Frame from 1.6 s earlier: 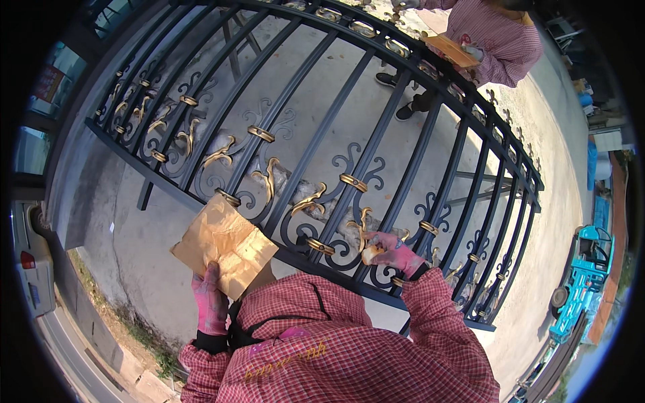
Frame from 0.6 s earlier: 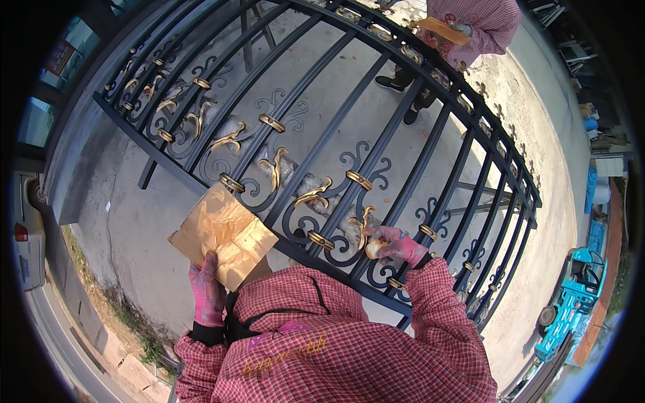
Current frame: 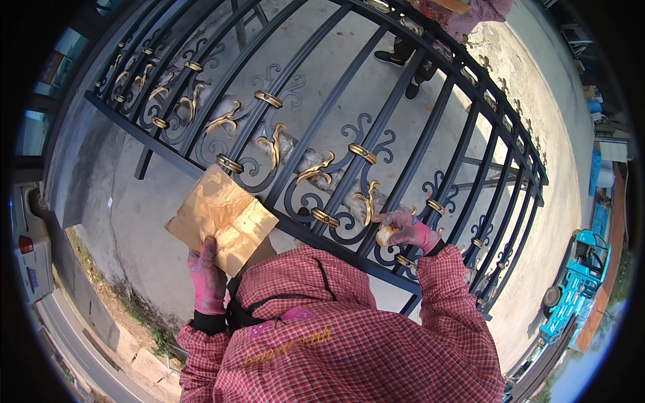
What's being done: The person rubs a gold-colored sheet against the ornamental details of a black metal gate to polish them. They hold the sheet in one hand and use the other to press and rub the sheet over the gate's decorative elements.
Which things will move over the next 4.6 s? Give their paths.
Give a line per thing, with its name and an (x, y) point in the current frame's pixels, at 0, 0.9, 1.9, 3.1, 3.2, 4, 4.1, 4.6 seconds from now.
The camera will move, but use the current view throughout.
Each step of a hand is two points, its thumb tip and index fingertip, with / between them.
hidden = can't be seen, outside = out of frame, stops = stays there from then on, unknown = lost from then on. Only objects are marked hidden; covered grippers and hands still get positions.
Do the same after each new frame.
gold-coated cardboard sheet: (221, 221) (201, 220) (203, 191) (141, 204) (141, 204) (143, 209) stops
small gold-stained white sponge: (385, 235) (386, 156) (307, 167) (225, 160) (224, 163) (249, 133) (285, 103) (272, 99)
left hand: (208, 239)/(206, 226) (187, 238)/(187, 227) (186, 206)/(191, 197) (131, 218)/(133, 211) (131, 219)/(133, 212) (132, 225)/(134, 219) stops
right hand: (388, 242)/(376, 220) (386, 165)/(386, 149) (302, 177)/(311, 157) (224, 165)/(225, 140) (223, 165)/(225, 139) (251, 142)/(248, 125) (284, 114)/(283, 97) (280, 97)/(266, 91)

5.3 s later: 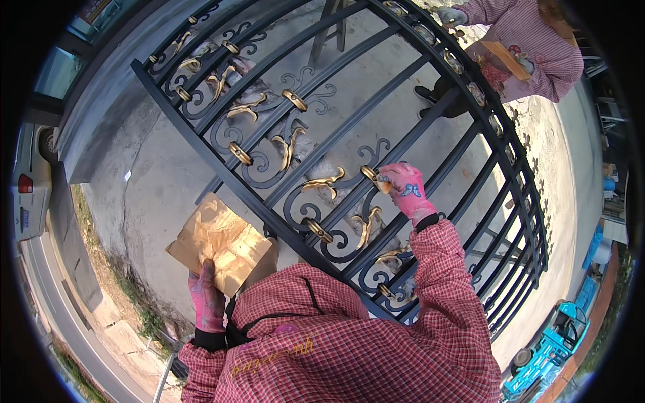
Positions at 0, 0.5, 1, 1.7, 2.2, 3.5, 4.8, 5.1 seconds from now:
gold-coated cardboard sheet: (220, 243) (219, 243) (204, 225) (164, 199) (168, 199) (158, 171) (170, 165) (172, 166)
small gold-stained white sponge: (384, 184) (387, 186) (362, 169) (313, 136) (310, 131) (43, 197) (184, 138) (181, 146)
left hand: (206, 261)/(203, 250) (206, 261)/(202, 249) (191, 241)/(190, 228) (149, 212)/(152, 203) (154, 216)/(156, 208) (144, 184)/(151, 176) (154, 179)/(162, 171) (159, 181)/(166, 172)
right hand: (393, 187)/(384, 175) (394, 192)/(387, 180) (363, 179)/(363, 159) (316, 143)/(311, 129) (315, 140)/(310, 125) (32, 251)/(25, 215) (194, 154)/(183, 126) (191, 156)/(178, 139)

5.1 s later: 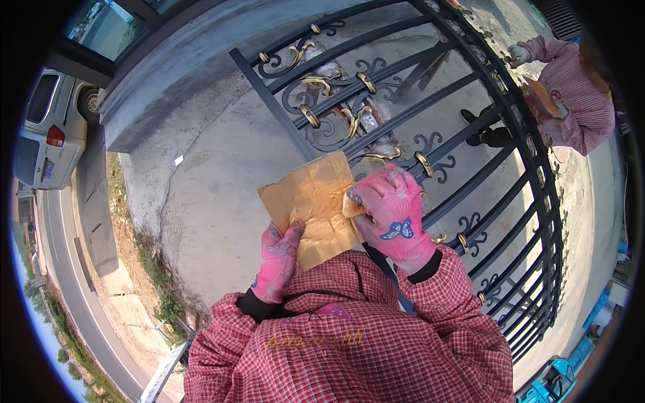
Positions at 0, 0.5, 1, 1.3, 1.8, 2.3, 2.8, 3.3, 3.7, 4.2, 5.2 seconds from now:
gold-coated cardboard sheet: (313, 209) (283, 210) (289, 209) (289, 208) (321, 209) (325, 214) (302, 210) (303, 209) (303, 207) (303, 194) (231, 141)
small gold-stained white sponge: (354, 205) (419, 198) (407, 196) (404, 206) (388, 191) (374, 194) (422, 148) (424, 153) (435, 167) (383, 179) (374, 123)
left hand: (298, 222)/(301, 210) (266, 224)/(266, 213) (272, 223)/(272, 213) (271, 223)/(272, 214) (303, 220)/(303, 212) (306, 222)/(308, 213) (285, 222)/(286, 214) (286, 221)/(287, 215) (286, 219)/(287, 211) (284, 203)/(287, 194) (213, 142)/(219, 140)
right hand: (361, 217)/(355, 199) (422, 208)/(423, 192) (410, 200)/(409, 190) (409, 207)/(405, 199) (390, 202)/(393, 181) (380, 199)/(377, 186) (427, 154)/(420, 142) (430, 158)/(424, 145) (442, 172)/(439, 160) (380, 192)/(389, 169) (376, 134)/(381, 118)

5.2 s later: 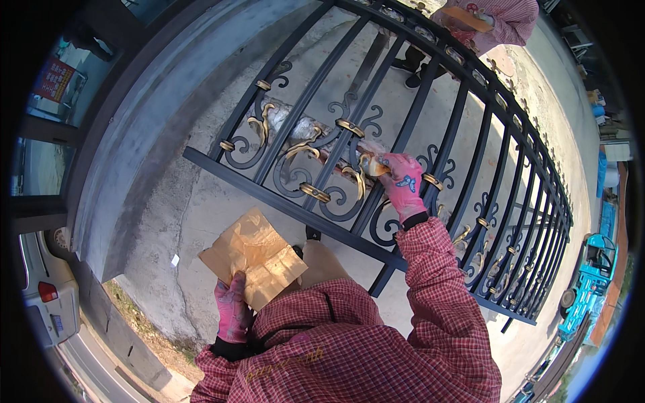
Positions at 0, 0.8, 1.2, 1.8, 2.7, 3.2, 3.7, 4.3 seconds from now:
gold-coated cardboard sheet: (253, 258) (237, 225) (236, 224) (243, 222) (247, 215) (242, 217) (238, 222) (207, 216)
small gold-stained white sponge: (376, 166) (368, 151) (371, 158) (364, 166) (399, 191) (393, 193) (400, 163) (346, 121)
left hand: (238, 271)/(239, 261) (223, 239)/(221, 231) (222, 240)/(221, 230) (229, 236)/(226, 227) (229, 231)/(227, 221) (226, 232)/(222, 223) (223, 238)/(221, 228) (194, 230)/(194, 222)
right hand: (382, 176)/(382, 160) (374, 156)/(367, 144) (376, 160)/(371, 148) (370, 166)/(364, 156) (405, 196)/(402, 185) (397, 201)/(398, 189) (402, 172)/(404, 158) (351, 119)/(341, 114)

